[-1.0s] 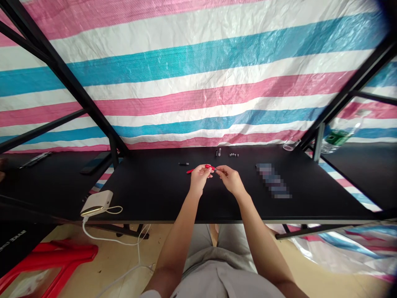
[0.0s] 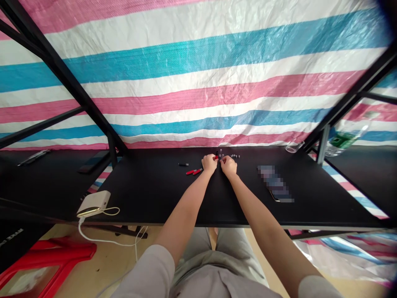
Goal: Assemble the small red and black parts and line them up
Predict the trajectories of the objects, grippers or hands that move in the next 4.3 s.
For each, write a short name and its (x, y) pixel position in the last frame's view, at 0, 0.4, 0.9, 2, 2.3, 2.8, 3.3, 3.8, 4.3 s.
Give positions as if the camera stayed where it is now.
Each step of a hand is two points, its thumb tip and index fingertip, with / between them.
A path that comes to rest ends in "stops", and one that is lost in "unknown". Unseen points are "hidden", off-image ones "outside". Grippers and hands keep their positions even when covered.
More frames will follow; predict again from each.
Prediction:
red pen cap: (197, 171) (197, 171) (197, 171) (197, 171) (200, 169) (208, 168) (206, 170) (204, 169) (207, 170)
translucent gray pen barrel: (200, 170) (200, 170) (200, 170) (200, 170) (204, 166) (214, 167) (210, 170) (210, 171) (218, 164)
left hand: (217, 159)/(217, 158) (217, 159)/(215, 159) (217, 160)/(214, 159) (195, 175)/(195, 174) (198, 171)/(198, 170) (207, 170)/(206, 167) (205, 168)/(204, 168) (207, 171)/(205, 169) (209, 172)/(209, 170)
right hand: (222, 161)/(222, 160) (221, 160)/(222, 159) (221, 160)/(222, 159) (219, 169)/(216, 166) (218, 168)/(216, 166) (217, 167)/(214, 171) (210, 170)/(210, 174) (210, 172)/(211, 172) (220, 166)/(220, 167)

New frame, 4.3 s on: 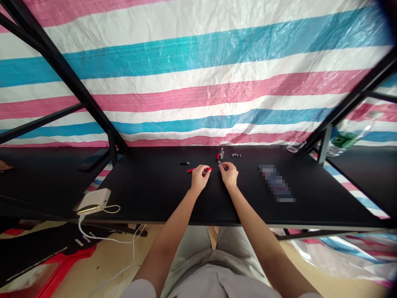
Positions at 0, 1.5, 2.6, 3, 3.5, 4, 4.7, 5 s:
red pen cap: (209, 169) (218, 158) stops
red pen cap: (189, 171) (189, 171) (204, 162) (209, 164) (207, 165) (203, 162) stops
translucent gray pen barrel: (195, 169) (195, 169) (209, 160) (213, 165) (212, 167) (209, 166) (210, 166) (218, 162)
left hand: (210, 171)/(211, 169) (219, 161)/(217, 161) (204, 165)/(203, 164) (207, 164)/(206, 162) (210, 168)/(209, 168) (207, 165)/(205, 165) stops
right hand: (222, 165)/(222, 166) (223, 161)/(223, 160) (216, 165)/(215, 161) (214, 167)/(212, 163) (214, 168)/(211, 168) (211, 170)/(211, 169) (213, 169)/(212, 168) (222, 165)/(222, 165)

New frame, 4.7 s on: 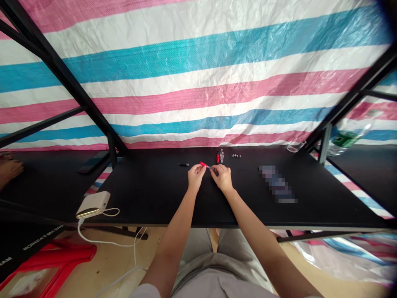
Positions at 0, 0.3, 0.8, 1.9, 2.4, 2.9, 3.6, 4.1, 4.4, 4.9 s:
red pen cap: (203, 164) (202, 164) (217, 162) stops
black pen cap: (182, 165) (182, 165) (182, 165) hidden (193, 162) (207, 167) (201, 168) (201, 167) (201, 168) (217, 166)
translucent gray pen barrel: (209, 167) (218, 163) (222, 163) stops
translucent gray pen barrel: (187, 165) (187, 165) (187, 165) hidden (198, 161) (212, 167) (209, 168) (208, 169) (216, 165) (224, 167)
left hand: (206, 166)/(204, 166) (205, 166)/(203, 166) (218, 164)/(218, 165) (189, 166)/(190, 159) (191, 164)/(192, 163) (206, 170)/(207, 167) (201, 169)/(202, 165) (202, 169)/(202, 166) (203, 168)/(202, 166) (218, 167)/(217, 168)
right hand: (212, 170)/(212, 169) (221, 166)/(221, 166) (223, 164)/(224, 165) (222, 165)/(224, 169) (214, 168)/(215, 169) (214, 168)/(212, 169) (211, 171)/(208, 168) (212, 172)/(211, 171) (218, 169)/(219, 168) (225, 169)/(225, 169)

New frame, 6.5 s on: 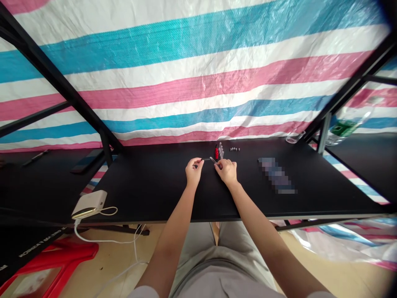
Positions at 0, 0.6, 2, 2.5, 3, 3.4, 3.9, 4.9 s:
red pen cap: (217, 157) (217, 157) (217, 157) (217, 157) (217, 157) (217, 157) (217, 157) (206, 158)
black pen cap: (205, 160) (205, 160) (206, 164) (206, 161) (182, 158) stops
translucent gray pen barrel: (213, 161) (212, 162) (210, 167) (210, 165) (200, 163) (192, 162) (183, 160) (183, 160)
left hand: (203, 161)/(201, 160) (202, 161)/(201, 160) (207, 163)/(205, 159) (209, 164)/(207, 164) (183, 160)/(182, 160) (184, 160)/(183, 161) (213, 164)/(216, 157) (204, 160)/(204, 160)
right hand: (217, 163)/(218, 166) (215, 165)/(215, 167) (211, 167)/(212, 169) (210, 167)/(210, 166) (212, 166)/(211, 165) (214, 165)/(212, 165) (222, 162)/(221, 161) (218, 164)/(218, 160)

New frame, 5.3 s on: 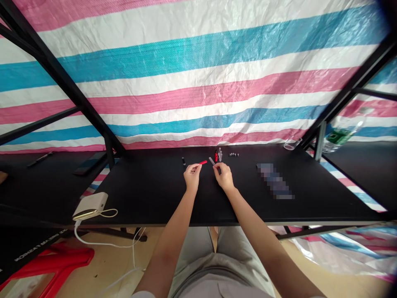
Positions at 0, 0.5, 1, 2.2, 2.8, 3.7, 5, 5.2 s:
red pen cap: (216, 159) (216, 159) (216, 159) (216, 159) (216, 159) (216, 159) (200, 162) (200, 162)
red pen cap: (203, 162) (203, 162) (207, 162) (187, 161) stops
translucent gray pen barrel: (220, 158) (220, 158) (220, 158) (220, 158) (220, 158) (220, 158) (207, 163) (206, 163)
translucent gray pen barrel: (212, 161) (210, 164) (211, 167) (187, 164) stops
left hand: (201, 166)/(200, 165) (200, 166)/(199, 165) (204, 168)/(204, 160) (180, 167)/(174, 164) (181, 166)/(176, 162) (215, 162)/(218, 157) (198, 164)/(196, 163) (197, 164)/(196, 163)
right hand: (215, 168)/(213, 168) (213, 169)/(212, 165) (213, 169)/(210, 163) (187, 164)/(187, 164) (197, 162)/(195, 162) (221, 166)/(219, 163) (210, 169)/(208, 167) (210, 169)/(207, 165)

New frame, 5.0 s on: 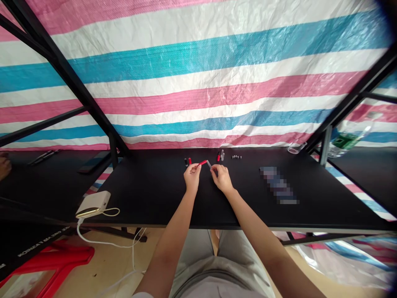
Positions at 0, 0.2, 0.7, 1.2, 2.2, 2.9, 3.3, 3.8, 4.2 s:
red pen cap: (203, 163) (203, 163) (202, 163) (209, 165) (198, 160) stops
translucent gray pen barrel: (210, 165) (209, 165) (209, 166) (212, 167) (199, 164) stops
left hand: (201, 166)/(199, 165) (201, 166)/(199, 165) (198, 166)/(197, 163) (204, 172)/(205, 161) (186, 170)/(183, 164) (187, 170)/(185, 165) (196, 169)/(199, 167) (219, 164)/(219, 150) (216, 161)/(218, 161)
right hand: (213, 171)/(211, 168) (213, 171)/(210, 167) (213, 171)/(209, 167) (214, 170)/(211, 164) (198, 164)/(198, 164) (195, 164)/(197, 164) (219, 160)/(218, 160) (228, 160)/(226, 160) (226, 161)/(225, 160)

